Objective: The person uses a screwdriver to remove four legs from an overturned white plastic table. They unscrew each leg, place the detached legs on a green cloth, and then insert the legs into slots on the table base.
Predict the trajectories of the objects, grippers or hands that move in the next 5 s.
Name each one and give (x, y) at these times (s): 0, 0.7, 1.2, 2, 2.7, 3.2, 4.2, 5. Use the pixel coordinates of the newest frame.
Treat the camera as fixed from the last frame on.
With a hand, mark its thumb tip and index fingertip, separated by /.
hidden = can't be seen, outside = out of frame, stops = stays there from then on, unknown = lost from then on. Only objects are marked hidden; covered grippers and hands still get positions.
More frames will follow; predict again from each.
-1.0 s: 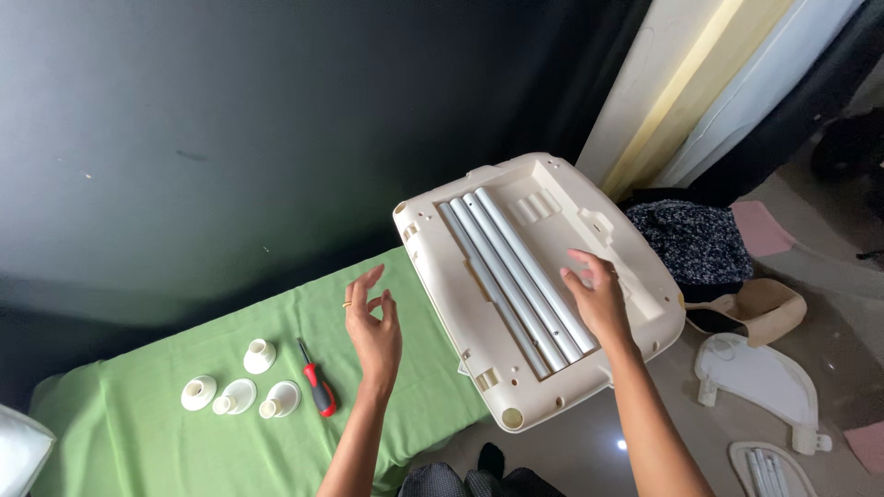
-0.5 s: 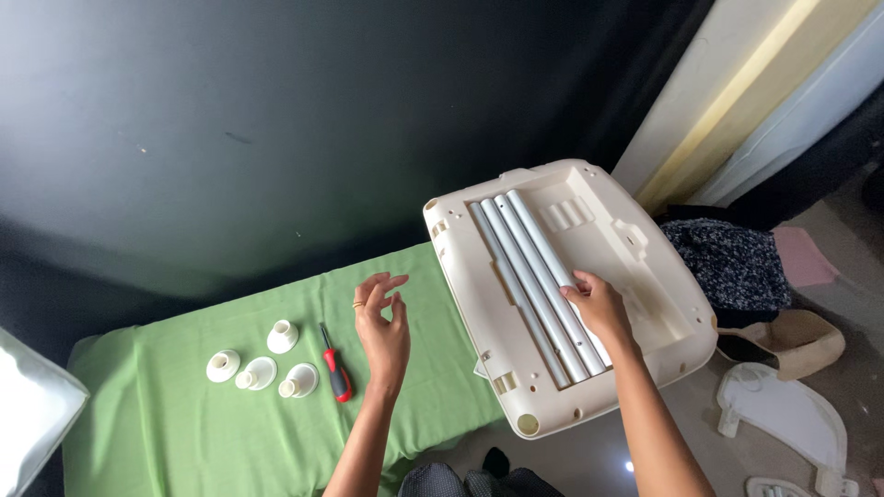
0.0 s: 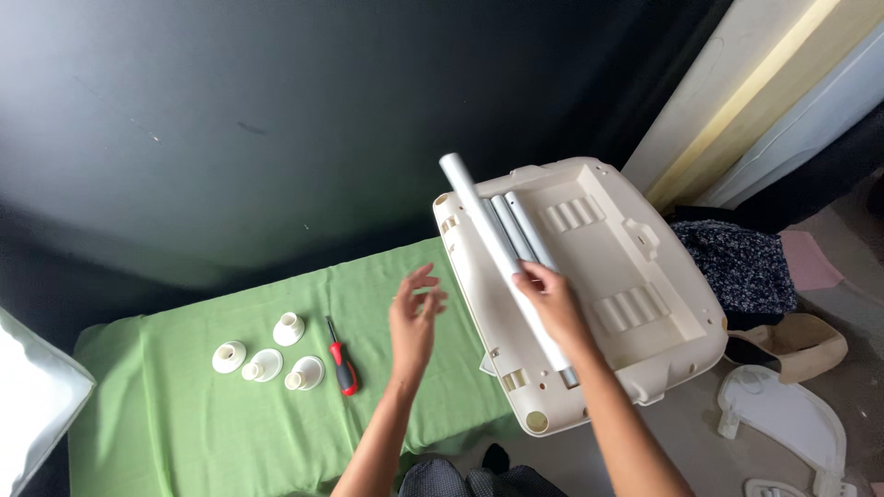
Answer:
silver metal leg tube: (510, 271) (406, 301) (382, 299) (407, 303) (465, 267) (476, 299) (484, 336) (472, 335)
left hand: (437, 287)/(430, 266) (404, 300)/(408, 290) (389, 305)/(396, 296) (417, 324)/(417, 294) (433, 316)/(421, 271) (486, 317)/(485, 296) (543, 419)/(540, 403) (537, 425)/(519, 398)
right hand: (513, 277)/(515, 264) (432, 346)/(438, 316) (418, 371)/(420, 326) (413, 362)/(416, 330) (451, 339)/(457, 308) (506, 402)/(504, 360) (541, 431)/(548, 401) (561, 449)/(577, 378)

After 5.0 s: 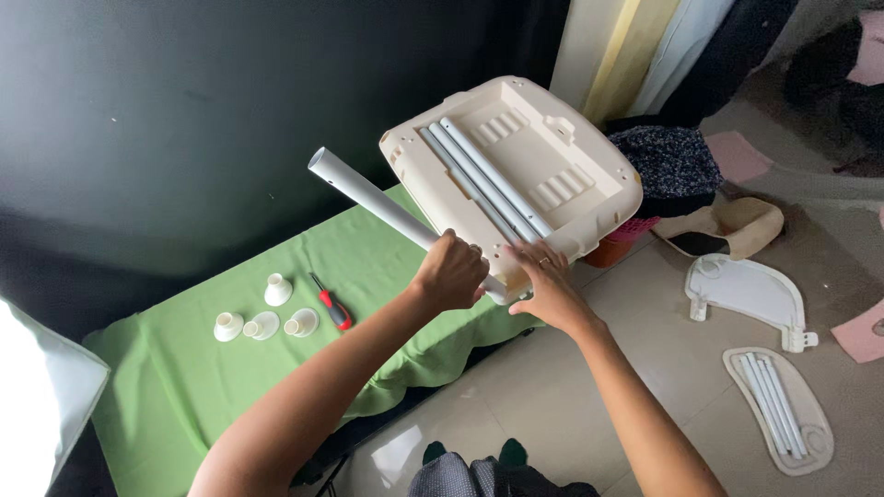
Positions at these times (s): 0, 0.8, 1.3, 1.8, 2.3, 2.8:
silver metal leg tube: (409, 226) (428, 259) (455, 257) (439, 262) (454, 278) (459, 273)
left hand: (480, 290)/(461, 272) (493, 296)/(488, 281) (493, 295)/(496, 279) (484, 296)/(483, 276) (490, 310)/(493, 285) (491, 307)/(498, 282)
right hand: (509, 313)/(506, 244) (515, 291)/(504, 244) (502, 288)/(505, 247) (501, 299)/(499, 258) (494, 305)/(506, 250) (498, 308)/(500, 250)

